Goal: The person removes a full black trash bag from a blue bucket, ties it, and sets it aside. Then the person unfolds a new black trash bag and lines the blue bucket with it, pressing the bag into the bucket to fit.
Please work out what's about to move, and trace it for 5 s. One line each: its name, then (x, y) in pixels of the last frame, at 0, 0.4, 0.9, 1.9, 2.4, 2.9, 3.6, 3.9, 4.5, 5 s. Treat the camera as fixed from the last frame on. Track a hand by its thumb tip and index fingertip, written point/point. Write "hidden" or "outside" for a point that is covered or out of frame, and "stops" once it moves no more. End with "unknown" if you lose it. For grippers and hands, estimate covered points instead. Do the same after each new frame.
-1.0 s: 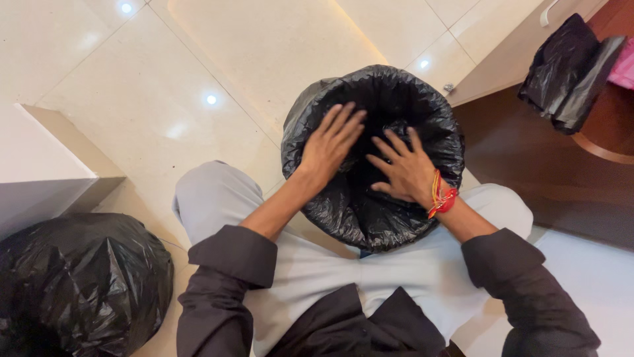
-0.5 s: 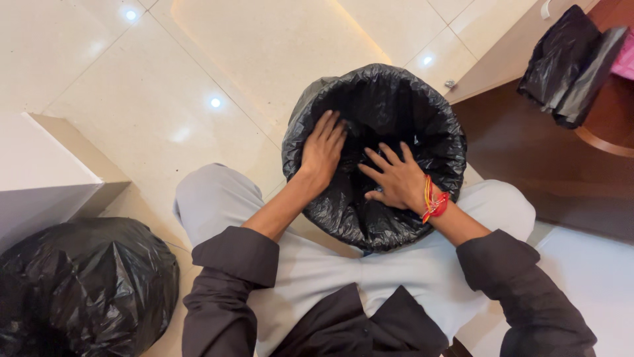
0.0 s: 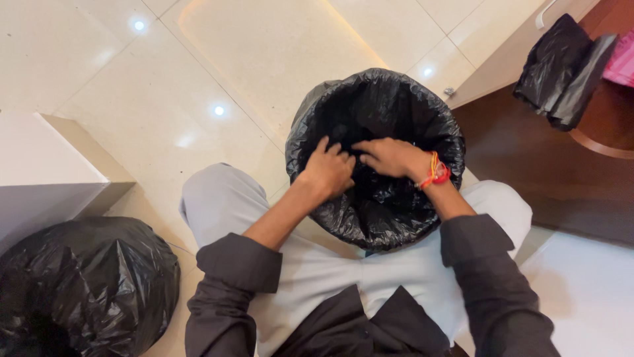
bucket lined with black trash bag: (375, 160) (374, 154) (375, 156) (375, 158) (370, 155) (356, 156) (351, 159) (351, 158) (369, 157) (362, 154)
left hand: (348, 184)/(347, 161) (358, 212)/(341, 203) (388, 226)/(378, 217) (379, 255)/(349, 232) (362, 183)/(371, 166) (334, 173)/(333, 165) (349, 176)/(361, 163) (350, 175)/(354, 166) (356, 136)/(380, 107) (326, 129)/(346, 88)
right hand: (364, 160)/(358, 147) (356, 133)/(353, 114) (369, 169)/(362, 148) (398, 176)/(393, 157) (403, 171)/(399, 163) (396, 177)/(393, 163) (393, 176)/(391, 164) (392, 175)/(389, 164) (418, 160)/(434, 118) (414, 150)/(437, 108)

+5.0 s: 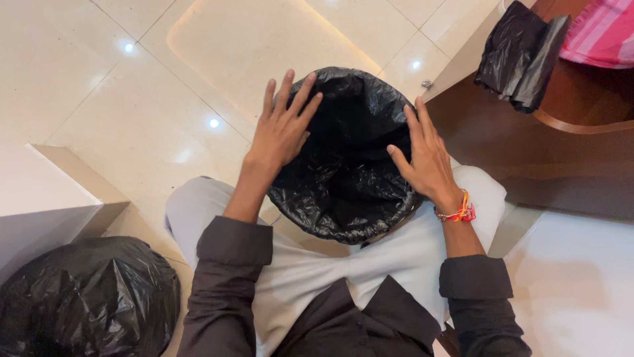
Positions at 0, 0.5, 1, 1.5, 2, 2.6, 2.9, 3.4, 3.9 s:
bucket lined with black trash bag: (342, 156) (344, 153) (333, 140) (309, 113) (308, 107) (299, 97) (296, 94) (291, 100) (297, 106)
left hand: (306, 134)/(321, 93) (283, 133)/(290, 84) (256, 119)/(262, 72) (251, 108)/(231, 66) (311, 173)/(304, 150) (264, 172)/(290, 167) (310, 195)/(310, 151) (279, 180)/(304, 165) (305, 186)/(323, 169)
right hand: (392, 148)/(410, 106) (401, 144)/(426, 105) (396, 134)/(421, 96) (365, 161)/(378, 115) (356, 161)/(350, 140) (356, 155)/(354, 125) (347, 171)/(341, 142) (350, 167)/(339, 148) (353, 160)/(346, 149)

